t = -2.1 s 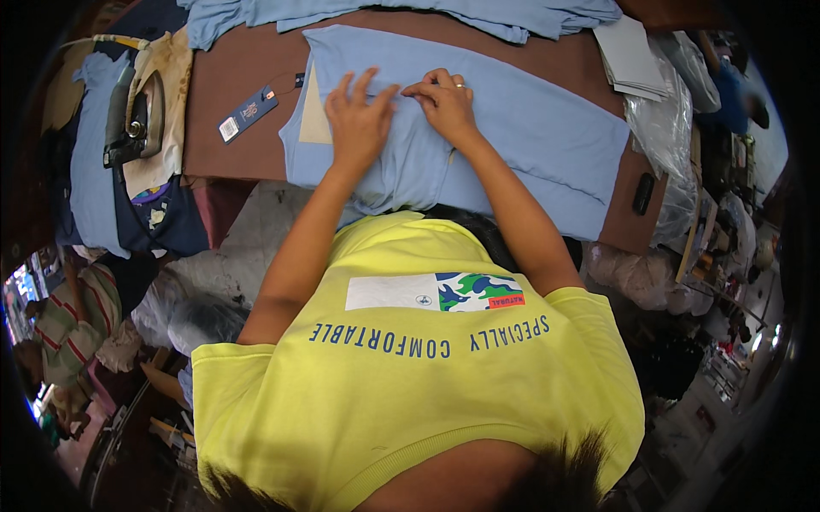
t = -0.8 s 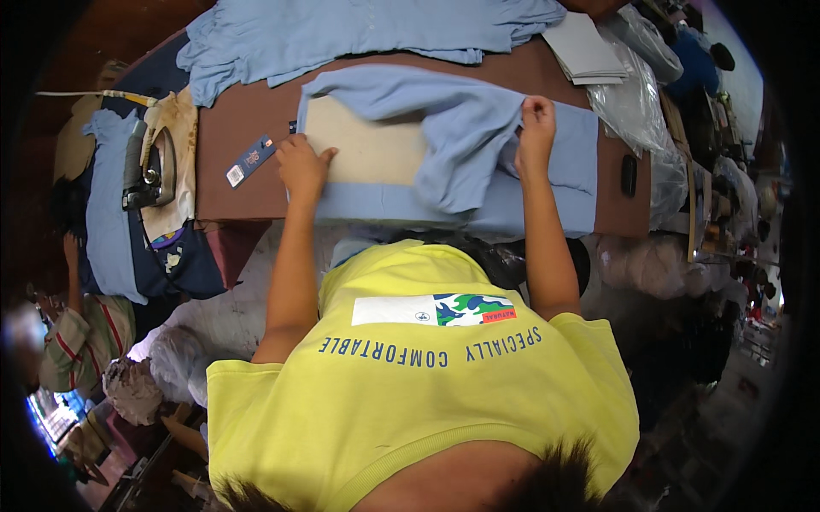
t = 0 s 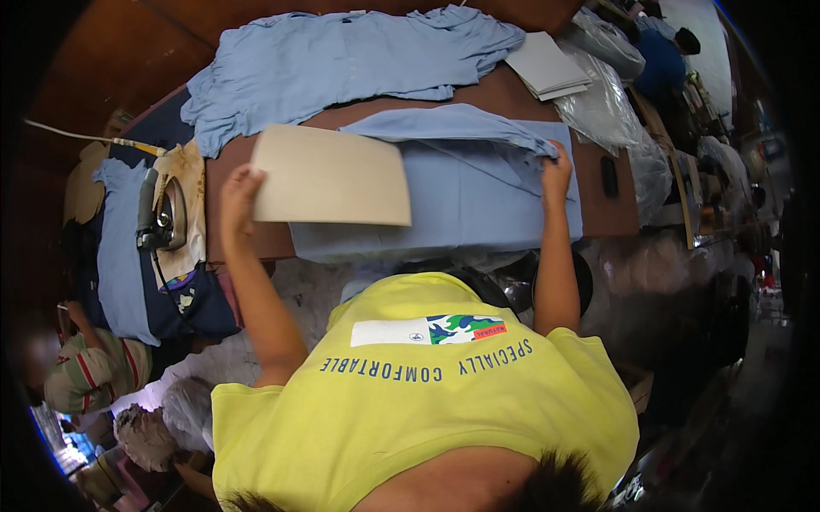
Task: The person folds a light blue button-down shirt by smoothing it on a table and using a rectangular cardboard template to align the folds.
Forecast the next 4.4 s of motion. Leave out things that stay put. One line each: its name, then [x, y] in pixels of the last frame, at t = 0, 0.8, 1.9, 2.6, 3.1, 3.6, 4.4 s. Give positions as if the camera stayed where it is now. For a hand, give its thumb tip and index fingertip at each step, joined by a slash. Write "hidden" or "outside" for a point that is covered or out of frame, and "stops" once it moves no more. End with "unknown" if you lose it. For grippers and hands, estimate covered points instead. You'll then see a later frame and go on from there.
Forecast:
light blue button-down shirt: [468, 179] [472, 189] [535, 194] [528, 203] [534, 202] stops
beige rectangular cardboard template: [333, 177] [275, 148] stops
left hand: [262, 172]/[258, 167] [386, 186]/[368, 176] [504, 196]/[493, 185] [515, 161]/[521, 152] [536, 163]/[536, 161] [529, 183]/[533, 175] [522, 170]/[531, 164]
right hand: [539, 154]/[542, 142] [570, 219]/[574, 208] [554, 181]/[547, 167] [558, 173]/[548, 164] [565, 160]/[550, 155] [567, 178]/[555, 167] [559, 203]/[548, 189]

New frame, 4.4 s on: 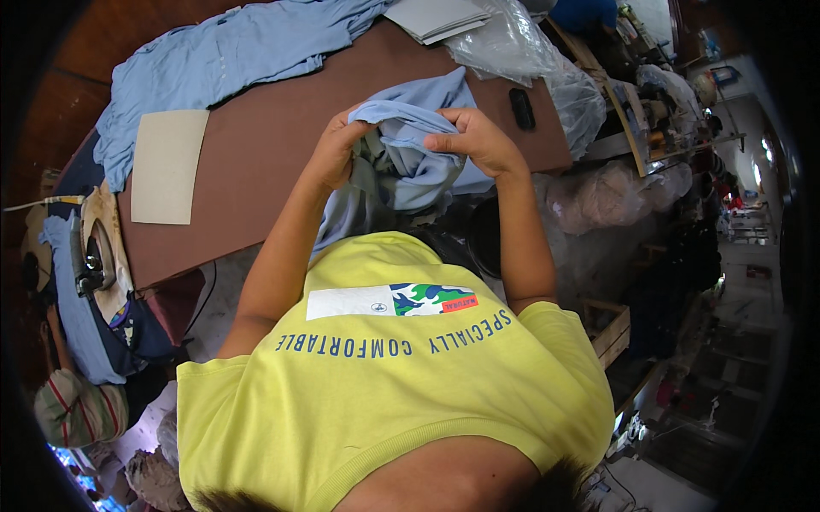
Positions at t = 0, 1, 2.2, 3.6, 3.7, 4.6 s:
light blue button-down shirt: [404, 154] [424, 148] [618, 364] [689, 201] [688, 185] [656, 75]
left hand: [374, 118]/[389, 108] [366, 150]/[366, 143] [618, 352]/[620, 344] [684, 188]/[683, 182] [682, 170]/[680, 165] [650, 63]/[650, 59]
right hand: [426, 142]/[418, 131] [427, 163]/[409, 153] [618, 388]/[624, 382] [695, 222]/[693, 213] [695, 204]/[692, 195] [666, 93]/[661, 90]

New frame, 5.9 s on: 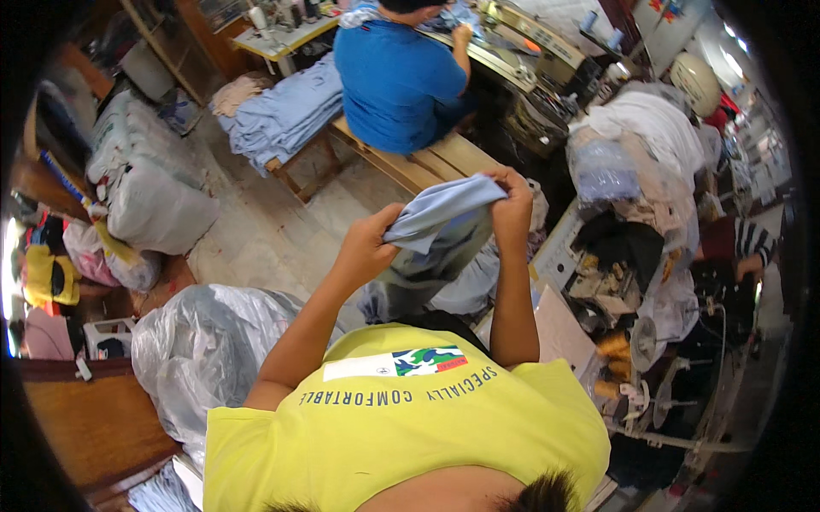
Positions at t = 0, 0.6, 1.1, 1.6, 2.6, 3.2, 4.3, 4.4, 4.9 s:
light blue button-down shirt: [438, 228] [519, 171] [516, 155] [528, 162] [540, 160] [474, 168] [388, 308] [407, 353] [441, 480]
left hand: [398, 241]/[409, 212] [489, 194]/[518, 169] [488, 178]/[518, 156] [497, 170]/[521, 153] [519, 179]/[540, 154] [429, 166]/[444, 154] [359, 271]/[372, 285] [381, 307]/[393, 319] [443, 435]/[448, 441]
right hand: [488, 189]/[487, 176] [547, 148]/[548, 144] [558, 143]/[556, 137] [565, 150]/[565, 148] [565, 151]/[564, 145] [501, 162]/[497, 156] [385, 363]/[393, 343] [387, 405]/[401, 389] outside

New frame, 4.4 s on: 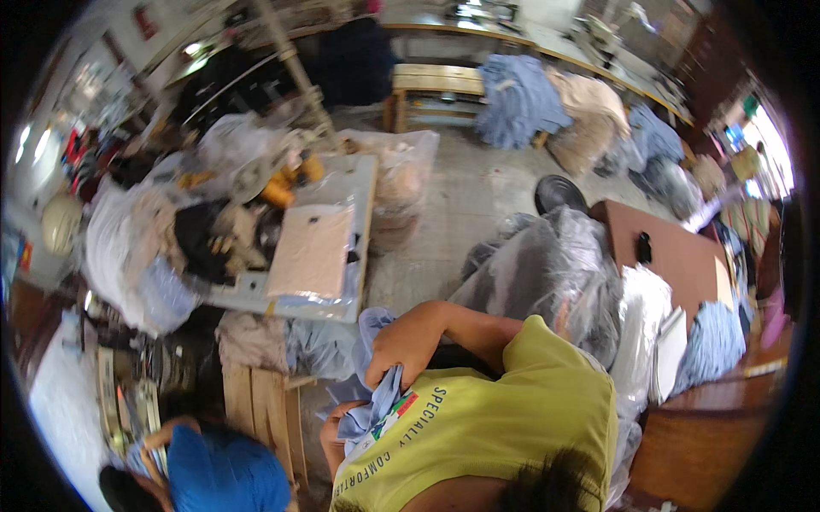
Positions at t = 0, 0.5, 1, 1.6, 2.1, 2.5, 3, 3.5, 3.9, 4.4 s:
light blue button-down shirt: [372, 397] [465, 266] [497, 174] [530, 98] [549, 67] [580, 70] [600, 57] [553, 21] [539, 66] [471, 283]
left hand: [364, 430]/[366, 413] [416, 307]/[420, 293] [455, 202]/[462, 200] [487, 121]/[494, 120] [518, 61]/[518, 57] [556, 81]/[556, 78] [591, 94]/[599, 99] [543, 62]/[543, 70] [506, 93]/[501, 104] [434, 338]/[436, 346]
right hand: [409, 393]/[390, 392] [501, 264]/[488, 253] [520, 190]/[518, 174] [553, 138]/[556, 123] [568, 82]/[570, 77] [573, 83]/[577, 79] [572, 60]/[581, 68] [507, 80]/[515, 93] [458, 121]/[460, 137] [394, 209]/[392, 229]

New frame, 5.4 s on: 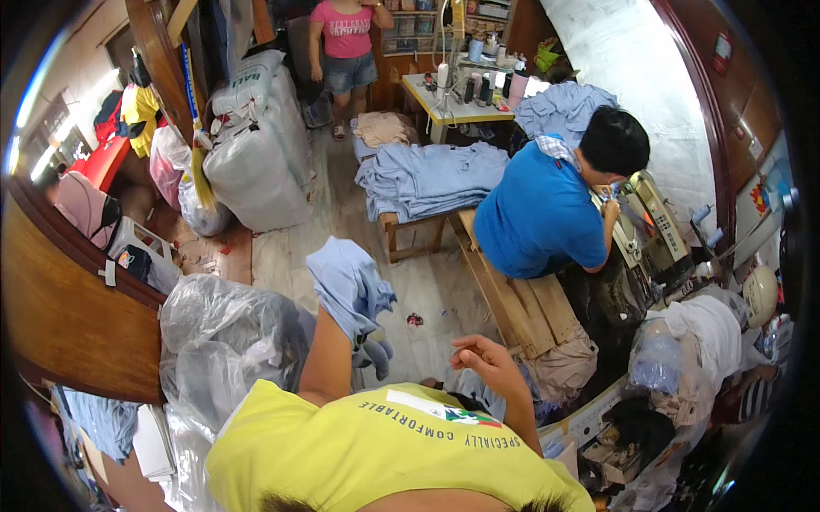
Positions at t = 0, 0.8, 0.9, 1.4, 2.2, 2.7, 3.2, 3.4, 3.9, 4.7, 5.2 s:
light blue button-down shirt: [351, 292] [317, 131] [312, 120] [295, 94] [304, 76] [335, 44] hidden hidden hidden hidden hidden
left hand: [373, 270]/[364, 271] [332, 142]/[326, 144] [330, 133]/[324, 134] [308, 95]/[307, 94] [305, 76]/[309, 73] [304, 201]/[308, 206] [379, 232]/[379, 234] [402, 280]/[407, 286] [457, 388]/[457, 389] outside outside
right hand: [464, 355]/[456, 346] [370, 152]/[364, 156] [361, 146]/[355, 150] [321, 112]/[318, 116] [318, 95]/[318, 98] [326, 164]/[330, 169] [331, 317]/[338, 327] [329, 319]/[339, 333] [286, 398]/[279, 401] outside outside

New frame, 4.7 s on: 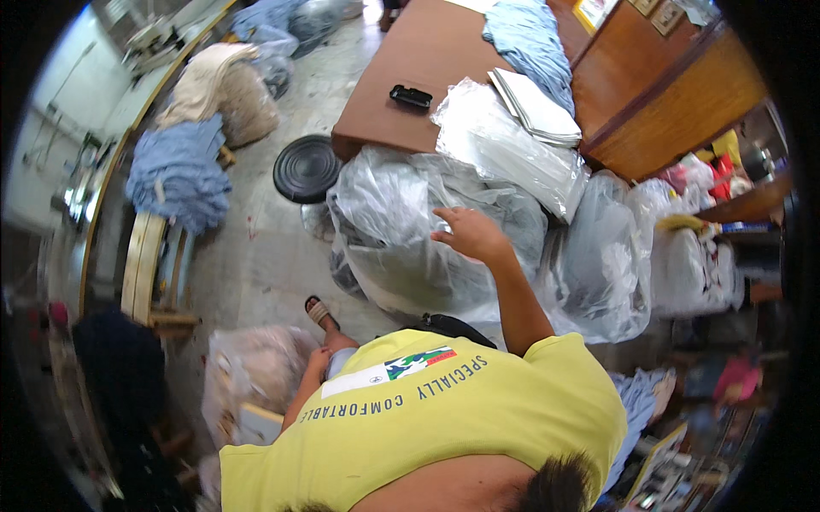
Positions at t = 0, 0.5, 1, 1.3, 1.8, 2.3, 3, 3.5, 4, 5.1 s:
beige rectangular cardboard template: [471, 4] [471, 4] [471, 4] [471, 4] [471, 4] [471, 4] outside outside outside outside
light blue button-down shirt: [528, 45] [528, 45] [528, 45] [528, 45] [528, 45] [528, 45] [531, 55] [522, 38] [456, 14] [463, 49]
left hand: [331, 348]/[330, 346] [238, 269]/[241, 268] [199, 222]/[200, 225] [239, 161]/[239, 163] [280, 64]/[283, 65] [388, 17]/[394, 15] [439, 6]/[445, 3] [433, 3]/outside [456, 8]/[459, 14] [428, 10]/[430, 21]
right hand: [434, 238]/[440, 216] [391, 209]/[415, 210] [260, 138]/[270, 135] [264, 134]/[273, 132] [294, 84]/[303, 88] [411, 20]/[414, 23] [519, 72]/[523, 85] [517, 55]/[519, 58] [394, 5]/[398, 7] [426, 53]/[433, 62]

